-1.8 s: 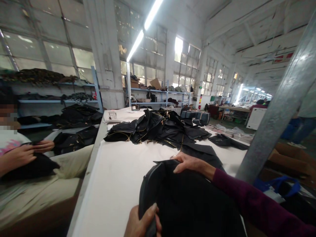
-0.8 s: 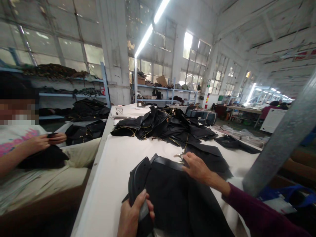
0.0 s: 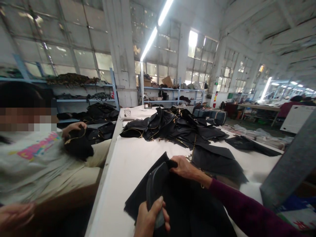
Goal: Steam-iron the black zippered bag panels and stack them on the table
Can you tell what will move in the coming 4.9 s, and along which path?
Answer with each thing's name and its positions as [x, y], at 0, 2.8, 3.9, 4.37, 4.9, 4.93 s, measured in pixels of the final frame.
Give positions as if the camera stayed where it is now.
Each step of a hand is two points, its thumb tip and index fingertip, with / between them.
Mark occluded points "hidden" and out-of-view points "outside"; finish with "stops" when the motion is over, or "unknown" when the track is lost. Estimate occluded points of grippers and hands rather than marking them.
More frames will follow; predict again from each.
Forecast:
black zippered bag panel: [217, 163] [217, 163] [212, 163] [209, 165] [198, 187] [198, 187]

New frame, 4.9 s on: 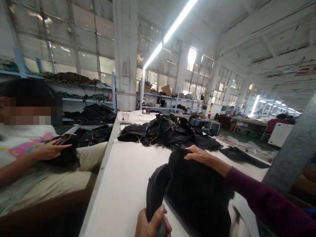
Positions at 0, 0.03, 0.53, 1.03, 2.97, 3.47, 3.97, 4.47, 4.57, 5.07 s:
dark handheld steam iron: [157, 199] [157, 199] [159, 202] [149, 201] hidden hidden [156, 199] [149, 197] [151, 198] [153, 199]
black zippered bag panel: [198, 191] [199, 191] [197, 197] [199, 200] [180, 190] [184, 189] [176, 205] [181, 199] [181, 200] [187, 174]
right hand: [187, 158]/[189, 160] [186, 159]/[188, 161] [181, 171]/[178, 173] [187, 172]/[182, 167] [168, 161]/[167, 161] [183, 160]/[183, 160] [172, 176]/[179, 180] [183, 174]/[183, 174] [182, 176]/[182, 176] [198, 147]/[199, 148]

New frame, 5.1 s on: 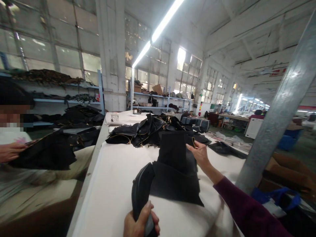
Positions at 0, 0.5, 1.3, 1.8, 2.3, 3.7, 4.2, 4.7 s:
dark handheld steam iron: [142, 197] [139, 201] [139, 197] [144, 198] [149, 199] [136, 199] [139, 196] [144, 194]
black zippered bag panel: [177, 170] [173, 171] [177, 168] [182, 179] [189, 196] [183, 186] [176, 199] [179, 200]
right hand: [186, 144]/[187, 145] [174, 181]/[171, 184] [173, 151]/[169, 155] unknown

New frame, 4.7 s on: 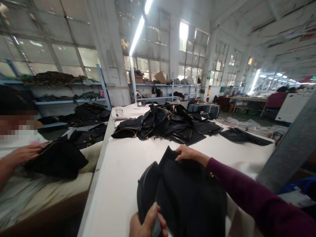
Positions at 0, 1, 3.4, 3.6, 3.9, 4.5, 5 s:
dark handheld steam iron: [148, 196] [143, 203] hidden [149, 204] [147, 214] [149, 203] [143, 211]
black zippered bag panel: [190, 196] [198, 208] hidden hidden hidden hidden hidden
black zippered bag panel: hidden hidden [195, 151] [201, 166] [203, 185] [199, 178] [205, 181]
black bag panel with gold clasp: hidden hidden [164, 140] [158, 155] [154, 174] stops
left hand: [160, 198]/[163, 212] [155, 203]/[158, 214] unknown
right hand: [178, 160]/[180, 159] [186, 173]/[189, 173] [192, 162]/[188, 160] [203, 180]/[197, 173] [210, 167]/[219, 177] [187, 145]/[184, 145] [185, 202]/[175, 182]

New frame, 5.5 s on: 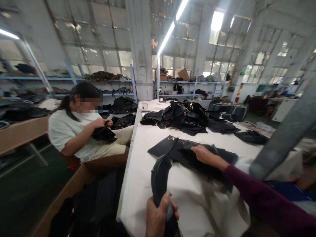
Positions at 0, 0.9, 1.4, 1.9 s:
dark handheld steam iron: [161, 188] [185, 194] [169, 209] outside
black zippered bag panel: [207, 161] [232, 192] [244, 231] outside
left hand: [171, 189]/[171, 198] [197, 201]/[197, 221] [185, 217]/[185, 227] outside
right hand: [199, 153]/[193, 153] [209, 160]/[203, 165] unknown

